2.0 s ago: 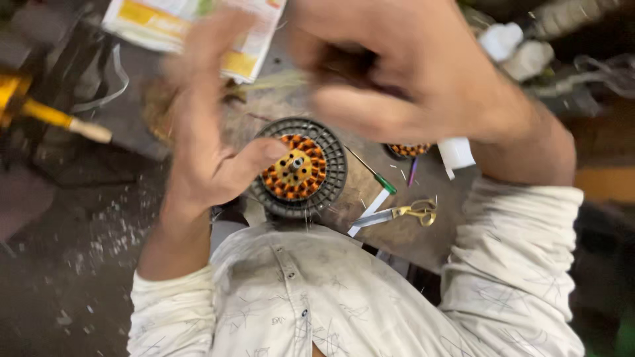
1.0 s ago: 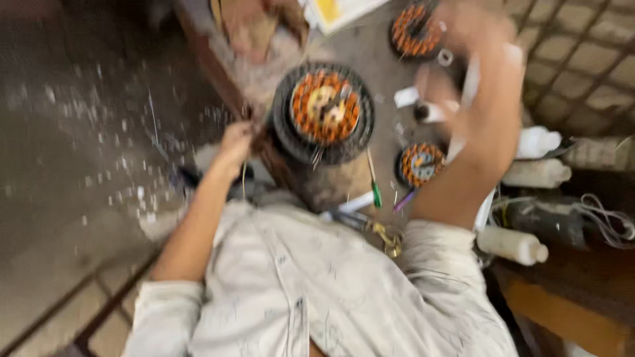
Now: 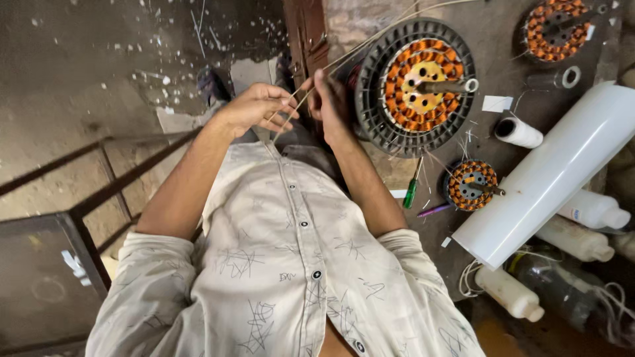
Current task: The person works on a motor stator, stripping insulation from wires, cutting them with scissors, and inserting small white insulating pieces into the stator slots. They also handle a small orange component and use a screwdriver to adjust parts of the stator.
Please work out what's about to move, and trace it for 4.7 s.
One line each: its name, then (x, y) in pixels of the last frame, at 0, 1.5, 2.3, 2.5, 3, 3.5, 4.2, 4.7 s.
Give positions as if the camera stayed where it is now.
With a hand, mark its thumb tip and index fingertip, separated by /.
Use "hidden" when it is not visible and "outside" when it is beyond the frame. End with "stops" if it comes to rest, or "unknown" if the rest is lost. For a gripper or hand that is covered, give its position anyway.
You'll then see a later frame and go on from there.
brass-handled scissors: hidden (365, 210) (366, 182) (374, 185) (300, 148) (282, 145) (310, 134) (315, 124)
long yellowish insulation sleeving: (342, 58) (296, 83) (295, 91) (304, 81) (304, 86) (292, 87) (322, 34) (366, 19)
left hand: (304, 94)/(311, 99) (286, 118)/(287, 123) (292, 115)/(294, 116) (289, 117)/(294, 117) (285, 132)/(292, 131) (276, 133)/(285, 132) (277, 71)/(282, 71) (283, 9)/(282, 18)
right hand: (312, 33)/(292, 64) (384, 231)/(384, 216) (383, 226)/(380, 204) (382, 213)/(386, 205) (304, 169)/(318, 174) (276, 170)/(295, 172) (299, 141)/(315, 160) (297, 138)/(318, 150)

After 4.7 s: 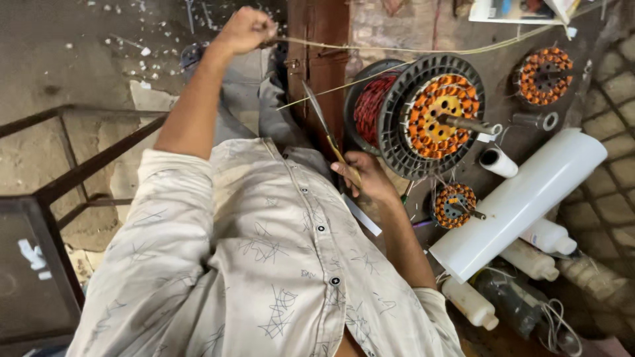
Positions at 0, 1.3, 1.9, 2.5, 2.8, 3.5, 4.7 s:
brass-handled scissors: (333, 144) (313, 152) (308, 155) (296, 160) (305, 156) (346, 115) hidden
long yellowish insulation sleeving: (397, 50) (317, 83) (309, 90) (305, 101) (317, 101) (360, 35) (511, 203)
left hand: (320, 26)/(316, 34) (292, 121)/(294, 126) (284, 127)/(284, 134) (276, 146)/(287, 134) (285, 143)/(295, 137) (332, 96)/(342, 94) (443, 254)/(442, 257)
right hand: (315, 155)/(332, 169) (299, 167)/(317, 178) (301, 170)/(319, 181) (291, 176)/(307, 182) (300, 174)/(310, 177) (318, 136)/(328, 145) (383, 213)/(392, 201)

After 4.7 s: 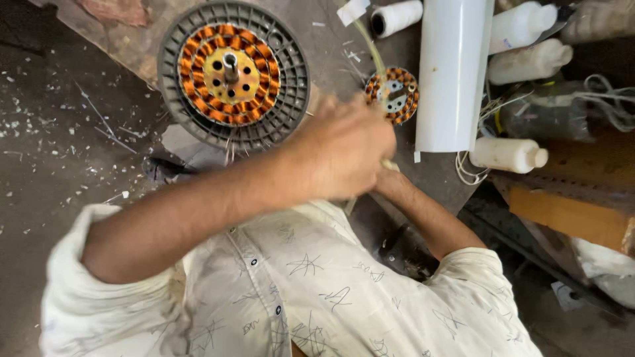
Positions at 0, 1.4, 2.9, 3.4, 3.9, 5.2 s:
long yellowish insulation sleeving: (375, 58) (323, 75) stops
large copper-wound stator on black spool: (230, 75) (230, 75) (228, 100) (225, 76) (230, 97) (230, 97)
short yellowish sleeve piece: hidden (295, 157) hidden hidden hidden (262, 126)
left hand: (359, 166)/(366, 166) (307, 151)/(312, 154) (205, 158)/(196, 150) (209, 110)/(161, 60) (204, 156)/(175, 130) unknown
right hand: (327, 160)/(327, 143) (289, 154)/(288, 150) (331, 105)/(337, 102) (354, 90)/(352, 86) (262, 167)/(246, 156) (268, 141)/(265, 140)

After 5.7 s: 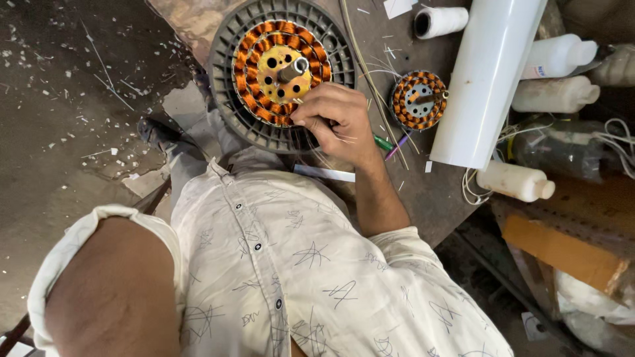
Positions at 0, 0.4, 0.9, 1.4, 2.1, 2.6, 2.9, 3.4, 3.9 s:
short yellowish sleeve piece: (298, 101) (298, 101) hidden hidden hidden (392, 87) (355, 105) (349, 118) (353, 121)
right hand: (301, 119)/(299, 116) (302, 120)/(300, 117) (306, 84)/(303, 79) (301, 56)/(302, 51) (347, 18)/(350, 15) (404, 94)/(407, 72) (358, 108)/(368, 89) (354, 119)/(364, 104) (350, 124)/(369, 101)

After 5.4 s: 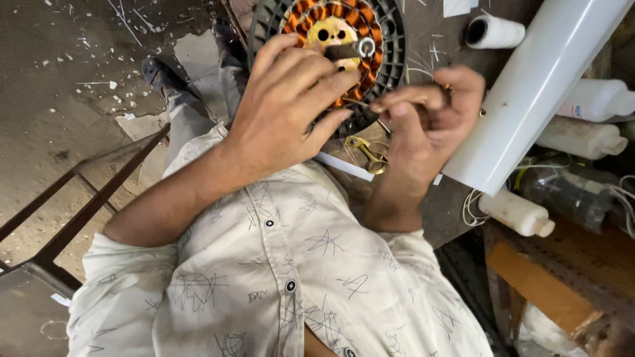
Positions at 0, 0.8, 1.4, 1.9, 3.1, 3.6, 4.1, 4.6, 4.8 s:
short yellowish sleeve piece: (402, 102) (418, 102) (488, 142) (386, 130) (383, 135) (381, 136) (384, 137) (384, 137) (373, 139)
left hand: (338, 113)/(342, 90) (305, 104)/(321, 102) (326, 99)/(327, 93) (342, 138)/(339, 133) (339, 142)/(341, 140) (339, 141)/(341, 143) (340, 141)/(341, 142) (345, 146)/(343, 140) (347, 146)/(341, 136)
right hand: (400, 92)/(437, 69) (413, 92)/(440, 81) (490, 144)/(522, 134) (395, 135)/(414, 117) (393, 143)/(416, 127) (393, 141)/(416, 125) (393, 141)/(419, 125) (395, 141)/(421, 129) (388, 155)/(398, 135)

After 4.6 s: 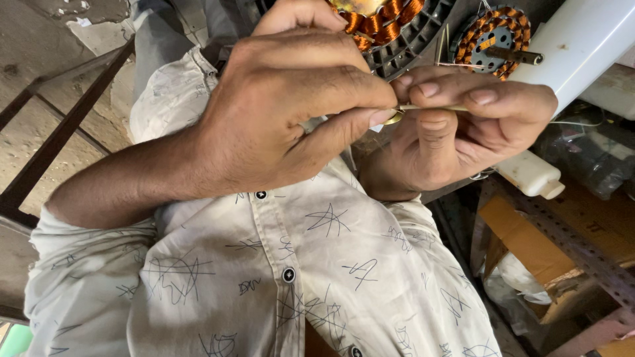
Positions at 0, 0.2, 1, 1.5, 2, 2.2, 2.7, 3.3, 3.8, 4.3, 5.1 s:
short yellowish sleeve piece: (431, 107) (416, 110) (406, 104) (414, 116) (396, 96) (384, 95) (340, 70) (313, 76) hidden hidden hidden
short yellowish sleeve piece: (448, 41) (448, 41) (448, 41) (448, 41) (448, 41) (448, 41) (448, 41) (448, 41) hidden hidden (473, 160)
left hand: (375, 120)/(373, 112) (376, 117)/(370, 102) (364, 101)/(359, 96) (369, 109)/(366, 103) (337, 92)/(352, 82) (335, 84)/(351, 80) (346, 105)/(338, 100) (287, 139)/(291, 121) (326, 108)/(340, 105) (352, 125)/(359, 122) (386, 151)/(391, 148)
right hand: (446, 116)/(485, 98) (436, 137)/(450, 105) (428, 114)/(444, 104) (427, 140)/(443, 120) (408, 117)/(425, 107) (395, 108)/(404, 104) (322, 195)/(336, 154) (477, 70)/(472, 73) (438, 58)/(441, 55) (380, 108)/(386, 95) (459, 171)/(456, 167)

